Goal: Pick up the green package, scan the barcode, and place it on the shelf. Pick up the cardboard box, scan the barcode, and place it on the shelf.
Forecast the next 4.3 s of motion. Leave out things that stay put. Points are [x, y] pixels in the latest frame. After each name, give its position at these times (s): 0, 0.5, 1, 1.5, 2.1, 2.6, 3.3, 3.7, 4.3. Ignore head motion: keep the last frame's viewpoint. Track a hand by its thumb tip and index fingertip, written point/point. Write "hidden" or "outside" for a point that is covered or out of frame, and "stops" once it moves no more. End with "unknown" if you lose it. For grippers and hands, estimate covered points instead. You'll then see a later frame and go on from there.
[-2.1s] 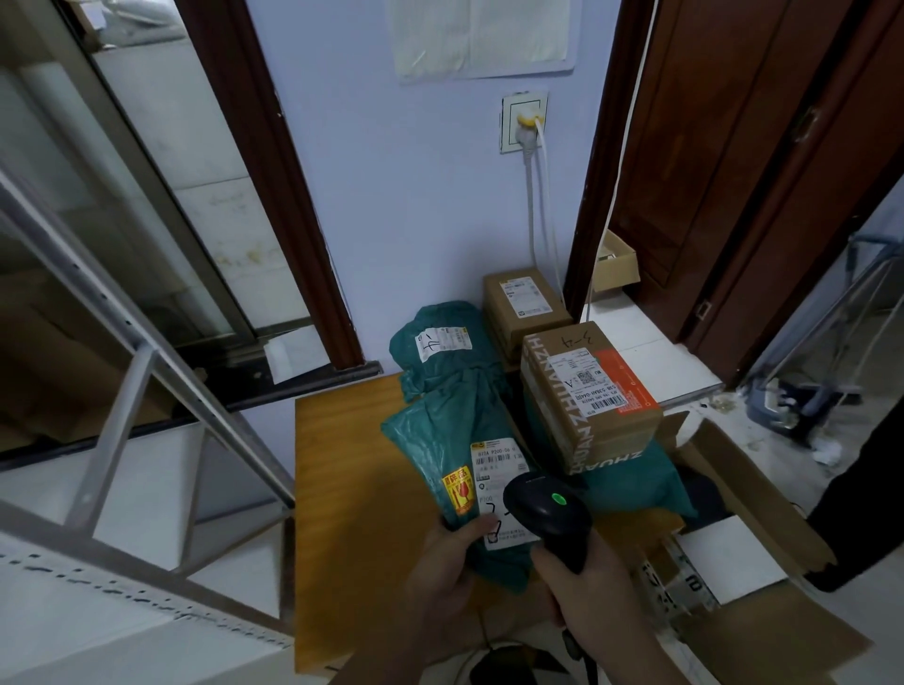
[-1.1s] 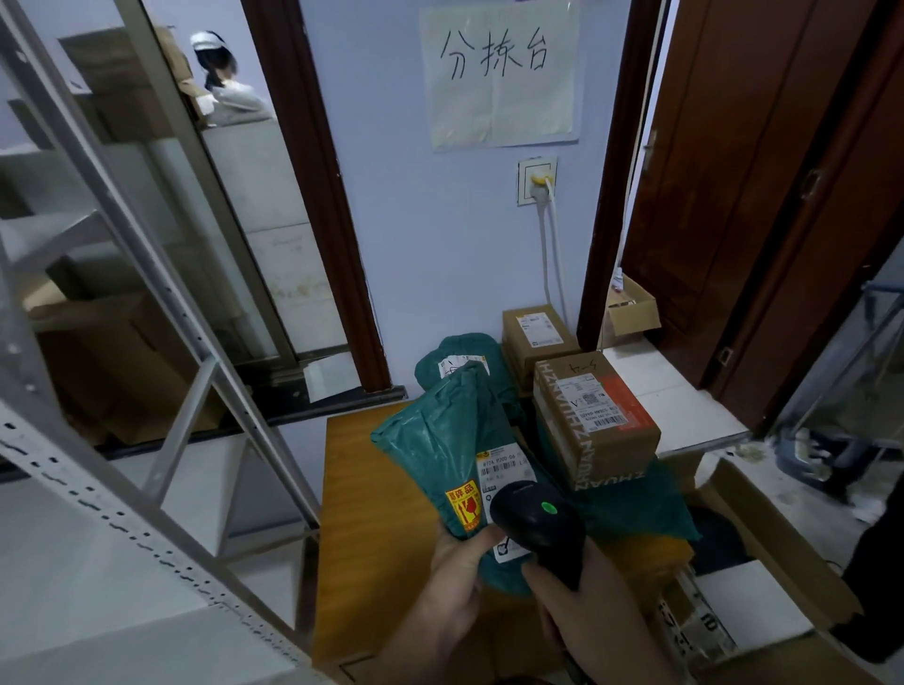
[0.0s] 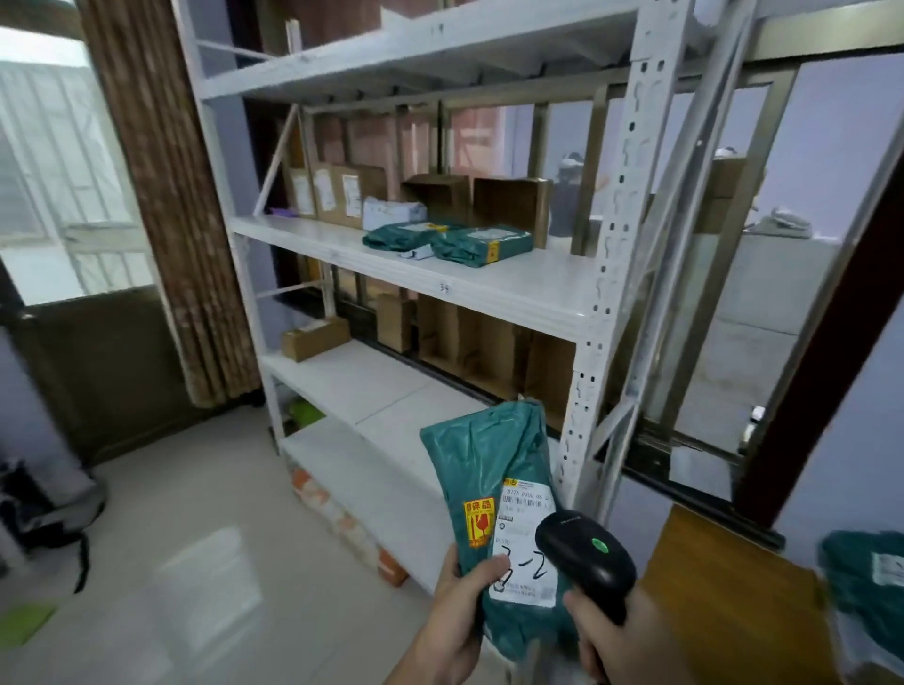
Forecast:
green plastic package with yellow sticker: [497, 520] [305, 483] [262, 426] [263, 378] [252, 333] [289, 319] [315, 327] [314, 325] [302, 308]
black handheld barcode scanner: [588, 556] [385, 473] [323, 389] [312, 351] [288, 315] [319, 309] [320, 307] [315, 304] [310, 288]
left hand: [521, 576]/[500, 538] [318, 515]/[315, 500] [273, 452]/[273, 450] [273, 397]/[270, 399] [256, 350]/[258, 355] [290, 332]/[289, 342] [318, 334]/[315, 342] [318, 332]/[321, 334] [338, 309]/[350, 305]
right hand: [565, 648]/[603, 642] [365, 513]/[372, 520] [311, 416]/[319, 427] [293, 371]/[304, 373] [279, 332]/[281, 333] [307, 320]/[310, 322] [308, 315]/[311, 315] [304, 313]/[306, 311] [298, 299]/[297, 299]

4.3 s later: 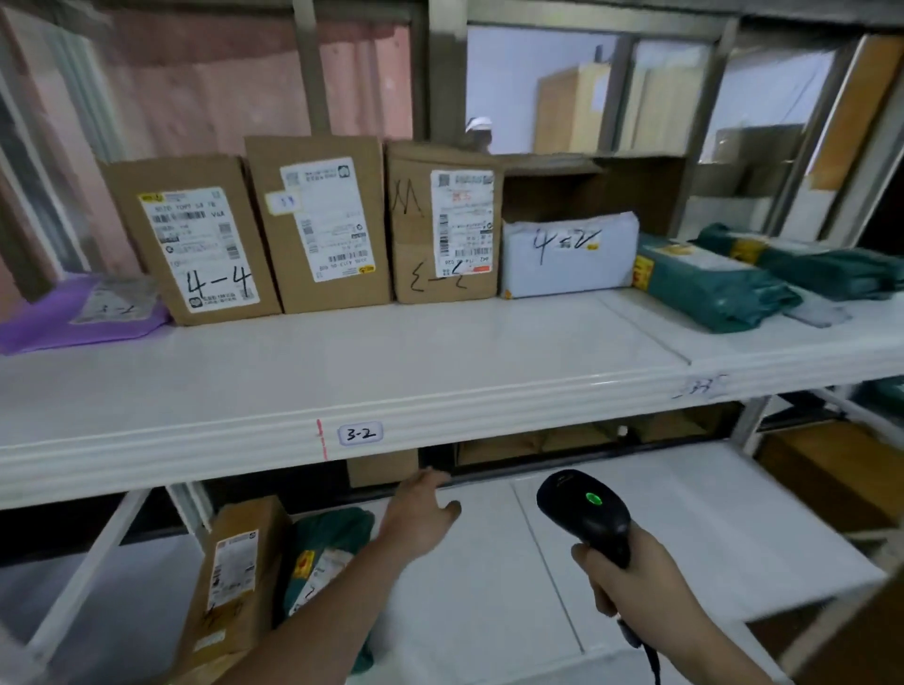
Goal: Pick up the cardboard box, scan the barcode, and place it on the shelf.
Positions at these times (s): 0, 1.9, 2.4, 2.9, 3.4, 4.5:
black handheld barcode scanner: [586, 510] outside outside outside outside outside
left hand: [464, 498]/[455, 473] outside outside outside outside outside
right hand: [597, 563]/[606, 566] outside outside outside outside outside

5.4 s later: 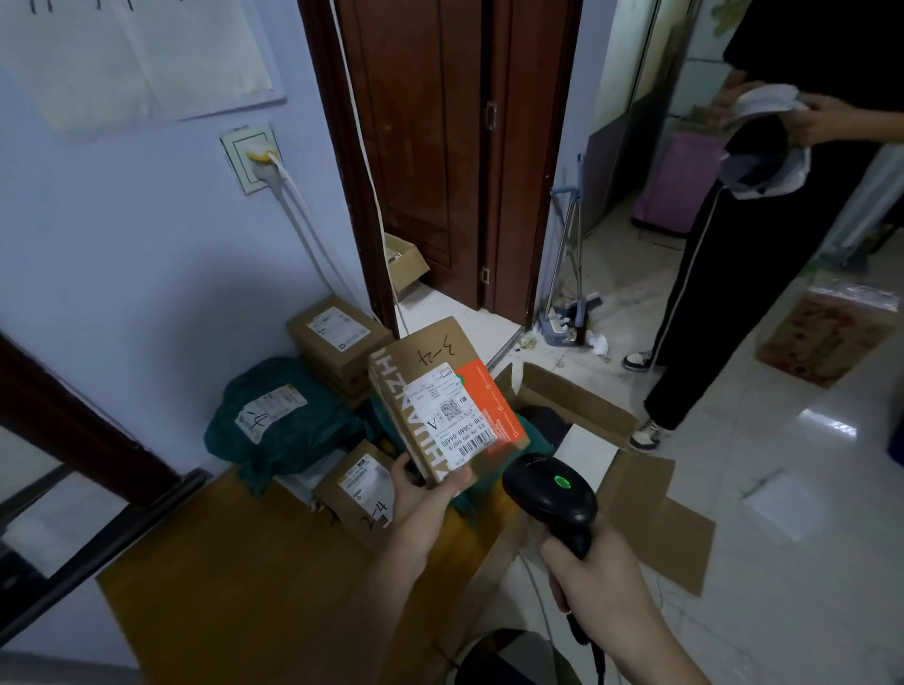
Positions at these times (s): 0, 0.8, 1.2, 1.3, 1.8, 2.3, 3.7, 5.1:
cardboard box with orange patch: [446, 405] [382, 489] [287, 605] [267, 624] outside outside hidden hidden
black handheld barcode scanner: [552, 494] [499, 665] outside outside outside outside hidden hidden
left hand: [472, 474]/[419, 453] [419, 618]/[336, 558] outside outside outside outside unknown
right hand: [546, 552]/[548, 549] outside outside outside outside outside unknown

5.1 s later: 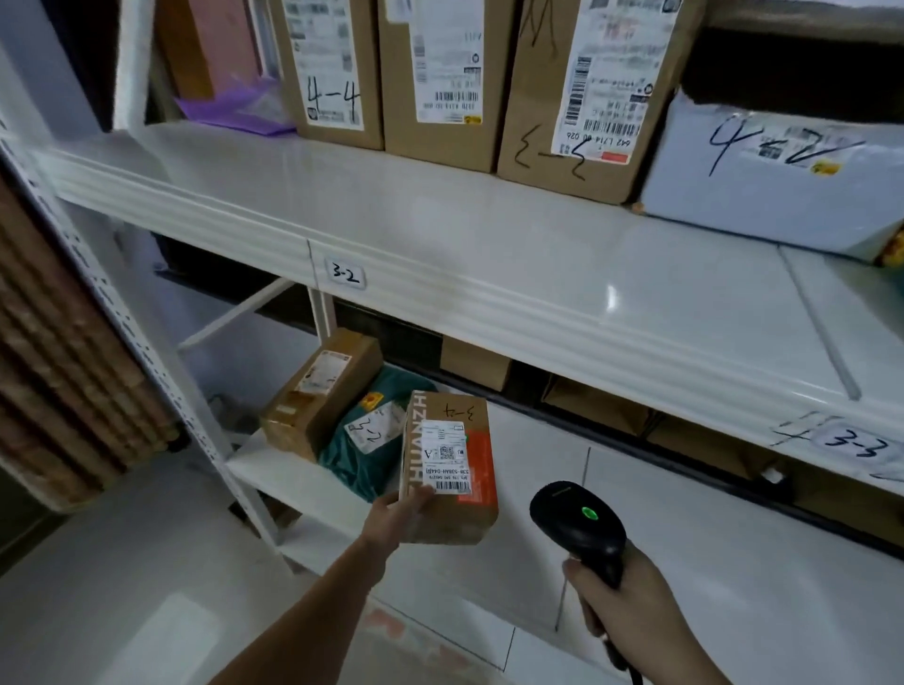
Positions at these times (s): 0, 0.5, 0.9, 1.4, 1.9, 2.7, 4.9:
cardboard box with orange patch: [448, 465] [442, 449] [448, 436] stops
black handheld barcode scanner: [581, 524] [506, 492] [538, 524] outside hidden hidden hidden
left hand: [437, 488]/[431, 494] [427, 459]/[416, 470] [424, 438]/[411, 457] [581, 529]/[580, 516] outside unknown
right hand: [571, 573]/[580, 574] [491, 532]/[495, 522] [518, 567]/[521, 570] outside unknown

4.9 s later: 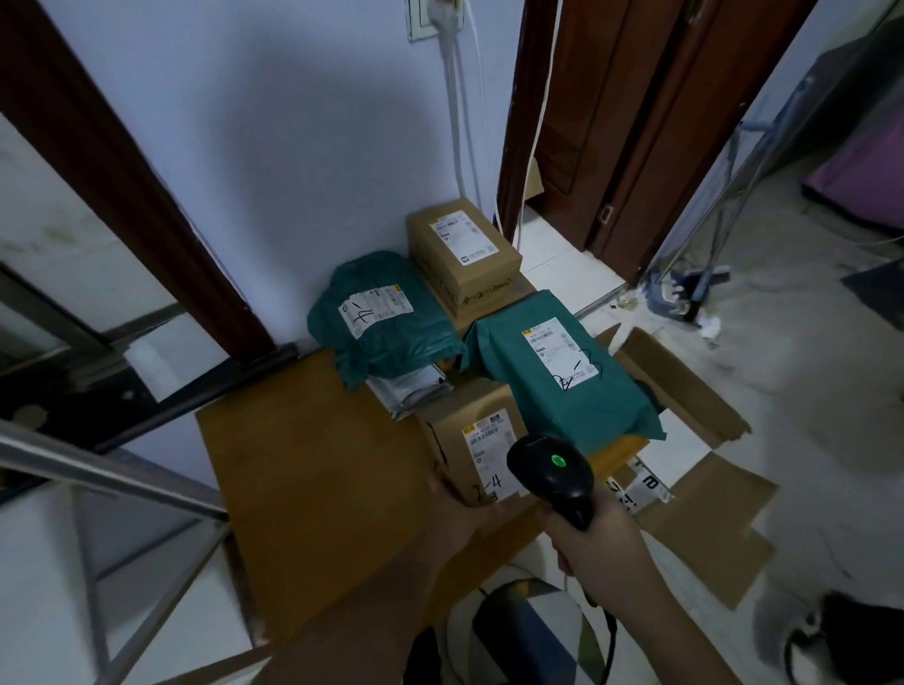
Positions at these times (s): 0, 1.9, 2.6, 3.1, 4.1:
small brown cardboard box marked 2-4: hidden [389, 609] outside outside hidden
black handheld barcode scanner: [552, 473] outside outside hidden hidden
right hand: [550, 524]/[558, 526] outside outside unknown

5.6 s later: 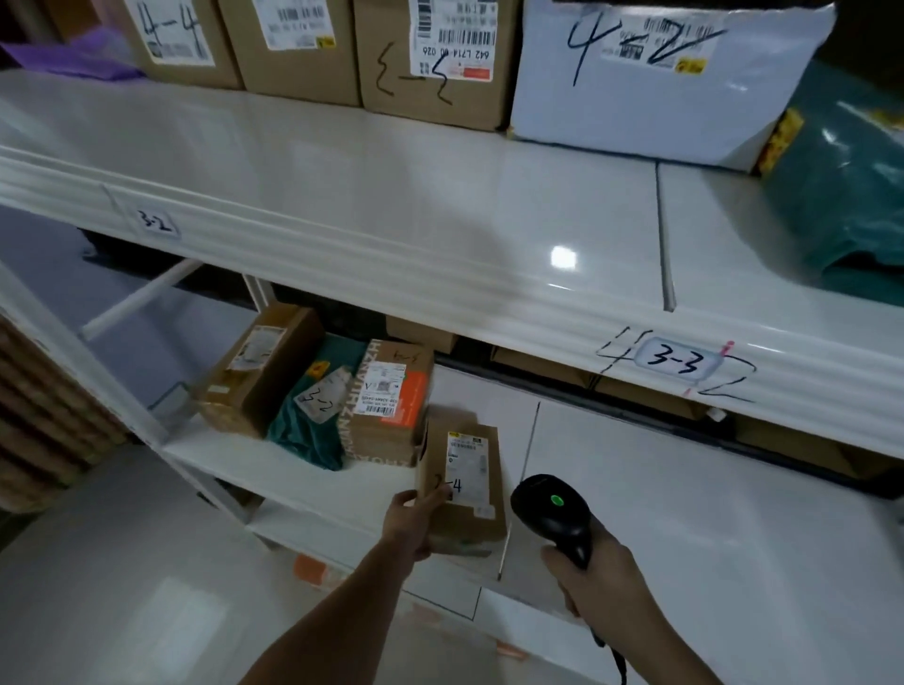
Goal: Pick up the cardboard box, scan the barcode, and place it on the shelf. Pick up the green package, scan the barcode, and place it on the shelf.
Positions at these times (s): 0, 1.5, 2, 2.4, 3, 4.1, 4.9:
small brown cardboard box marked 2-4: [463, 484] [457, 420] [457, 420] hidden hidden hidden hidden
black handheld barcode scanner: [552, 511] [627, 563] outside hidden hidden hidden hidden
left hand: [447, 485]/[424, 493] [514, 515]/[526, 472] outside/[882, 682] outside outside outside outside
right hand: [547, 552]/[550, 516] [602, 611]/[607, 594] outside unknown

